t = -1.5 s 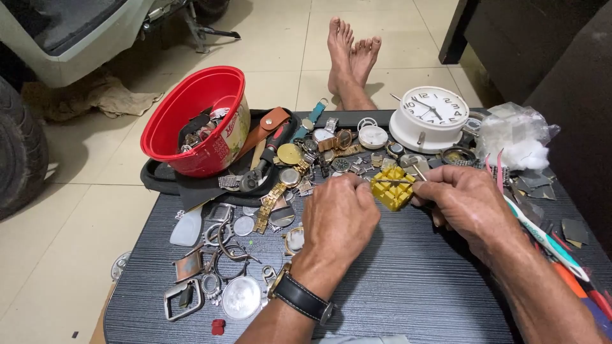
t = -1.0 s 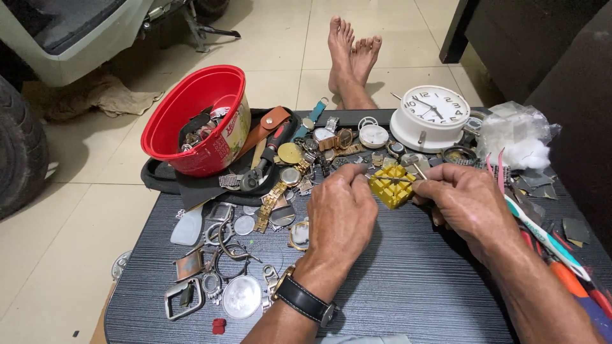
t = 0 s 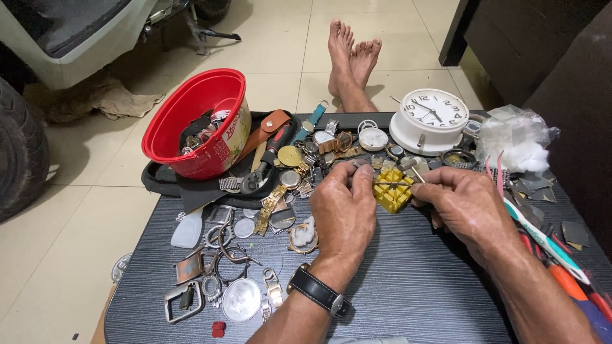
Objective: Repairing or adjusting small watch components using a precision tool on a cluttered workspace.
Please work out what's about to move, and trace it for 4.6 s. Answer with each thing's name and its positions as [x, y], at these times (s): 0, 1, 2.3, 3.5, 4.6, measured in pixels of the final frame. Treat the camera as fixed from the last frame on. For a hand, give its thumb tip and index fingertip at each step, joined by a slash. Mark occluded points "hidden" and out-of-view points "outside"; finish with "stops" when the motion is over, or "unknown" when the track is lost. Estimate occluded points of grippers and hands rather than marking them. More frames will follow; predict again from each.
small watchmaker's hammer: [422, 180] [423, 179] [422, 180] [436, 202] [437, 176]
right hand: [417, 194]/[414, 195] [418, 194]/[414, 196] [418, 194]/[415, 195] [429, 219]/[438, 213] [433, 184]/[431, 183]

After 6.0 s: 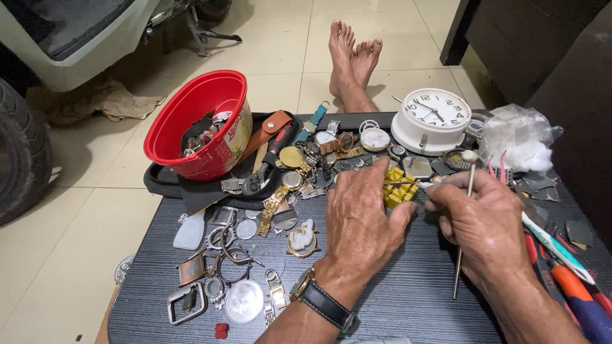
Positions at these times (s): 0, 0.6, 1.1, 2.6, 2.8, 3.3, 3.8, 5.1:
small watchmaker's hammer: [469, 196] [450, 193] [456, 205] [450, 198] [443, 194] [433, 203] [441, 194] [447, 201]
right hand: [434, 191]/[440, 187] [424, 198]/[426, 192] [421, 204]/[424, 202] [422, 191]/[428, 187] [425, 189]/[427, 185] [412, 196]/[415, 205] [413, 187]/[419, 173] [426, 197]/[430, 190]

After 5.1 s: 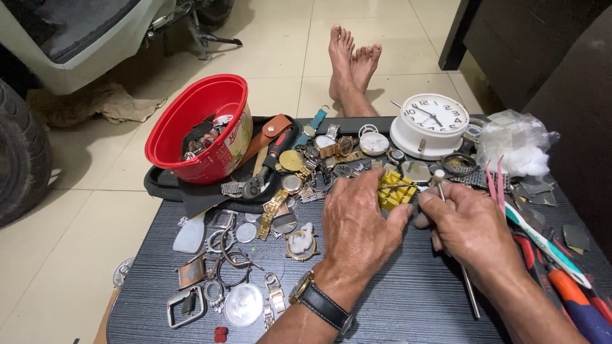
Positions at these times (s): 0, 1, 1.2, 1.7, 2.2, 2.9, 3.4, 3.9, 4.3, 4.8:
small watchmaker's hammer: [446, 204] [444, 198] [438, 199] [433, 200] [445, 192] [435, 198] [455, 193] [461, 192] [445, 194] [436, 193]
yellow slotted band holder block: [394, 190] [403, 197] [398, 195] [398, 195] [398, 195] [398, 195] [398, 195] [394, 209] stops
metal watch band piece: [400, 186] [407, 184] [405, 186] [401, 183] [405, 182] [402, 188] [424, 194] [430, 193] [418, 193] [411, 196]
left hand: [403, 208]/[382, 170] [392, 190]/[395, 189] [392, 187]/[388, 192] [389, 180]/[389, 180] [382, 177]/[388, 167] [415, 201]/[404, 174] [414, 223]/[371, 158] [397, 226]/[375, 175] [403, 223]/[395, 177] [404, 208]/[404, 193]
right hand: [425, 200]/[428, 193] [421, 186]/[418, 199] [416, 195]/[415, 200] [409, 197]/[413, 203] [418, 194]/[417, 168] [414, 203]/[409, 188] [436, 194]/[431, 181] [442, 192]/[438, 180] [424, 195]/[423, 185] [422, 196]/[414, 188]

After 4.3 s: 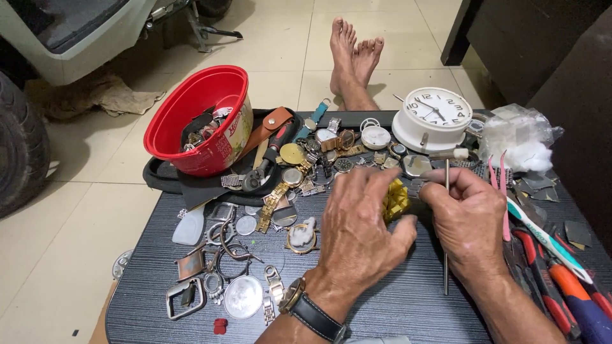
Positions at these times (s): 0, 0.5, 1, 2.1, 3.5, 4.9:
small watchmaker's hammer: [447, 189] [438, 188] [429, 191] [430, 189] [420, 195] [431, 187]
metal watch band piece: [420, 187] [413, 190] [393, 183] [392, 183] [385, 183] [395, 190]
left hand: [405, 218]/[397, 171] [406, 202]/[406, 187] [373, 182]/[375, 180] [372, 184]/[373, 178] [377, 185]/[378, 193] [382, 194]/[387, 188]
right hand: [426, 190]/[425, 180] [424, 191]/[416, 182] [413, 194]/[412, 179] [414, 191]/[418, 171] [391, 199]/[392, 181] [402, 184]/[405, 165]

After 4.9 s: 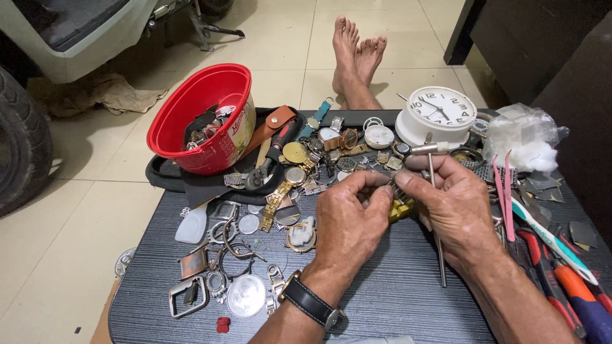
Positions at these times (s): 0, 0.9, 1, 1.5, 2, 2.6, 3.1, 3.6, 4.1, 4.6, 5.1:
small watchmaker's hammer: [433, 185] [428, 190] [426, 191] [435, 195] [434, 194] [434, 194] [440, 194] [433, 196] stops
metal watch band piece: [397, 189] [394, 178] [396, 179] [385, 189] [386, 197] [387, 194] [390, 188] [385, 188] stops
left hand: [384, 193]/[389, 186] [384, 190]/[379, 168] [383, 189]/[384, 177] [367, 195]/[365, 184] [367, 201]/[369, 194] [367, 194]/[367, 189] [368, 189]/[367, 184] [364, 185]/[365, 181] [358, 186]/[363, 181] [355, 186]/[363, 183] [353, 184]/[366, 171]
right hand: [404, 182]/[407, 164] [396, 195]/[404, 167] [396, 196]/[402, 168] [405, 200]/[410, 170] [410, 202]/[410, 172] [412, 201]/[411, 171] [416, 199]/[419, 168] [409, 202]/[414, 174] [409, 203]/[412, 175] stops

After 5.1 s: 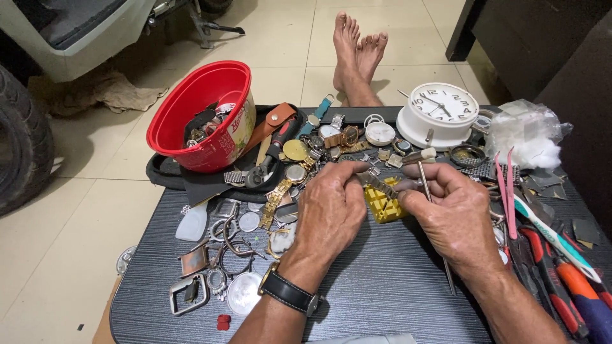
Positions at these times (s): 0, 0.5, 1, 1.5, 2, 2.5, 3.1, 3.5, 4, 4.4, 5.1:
metal watch band piece: [380, 184] [382, 189] [383, 191] [381, 189] [384, 191] [383, 191] [382, 191] [382, 190] [383, 190] [386, 190] [389, 194]
left hand: [351, 182]/[364, 169] [361, 184]/[368, 179] [362, 191]/[369, 181] [362, 190]/[366, 181] [364, 194]/[371, 188] [363, 196]/[369, 187] [361, 192]/[365, 182] [362, 194]/[364, 189] [363, 193]/[366, 181] [365, 193]/[370, 185] [370, 198]/[374, 195]

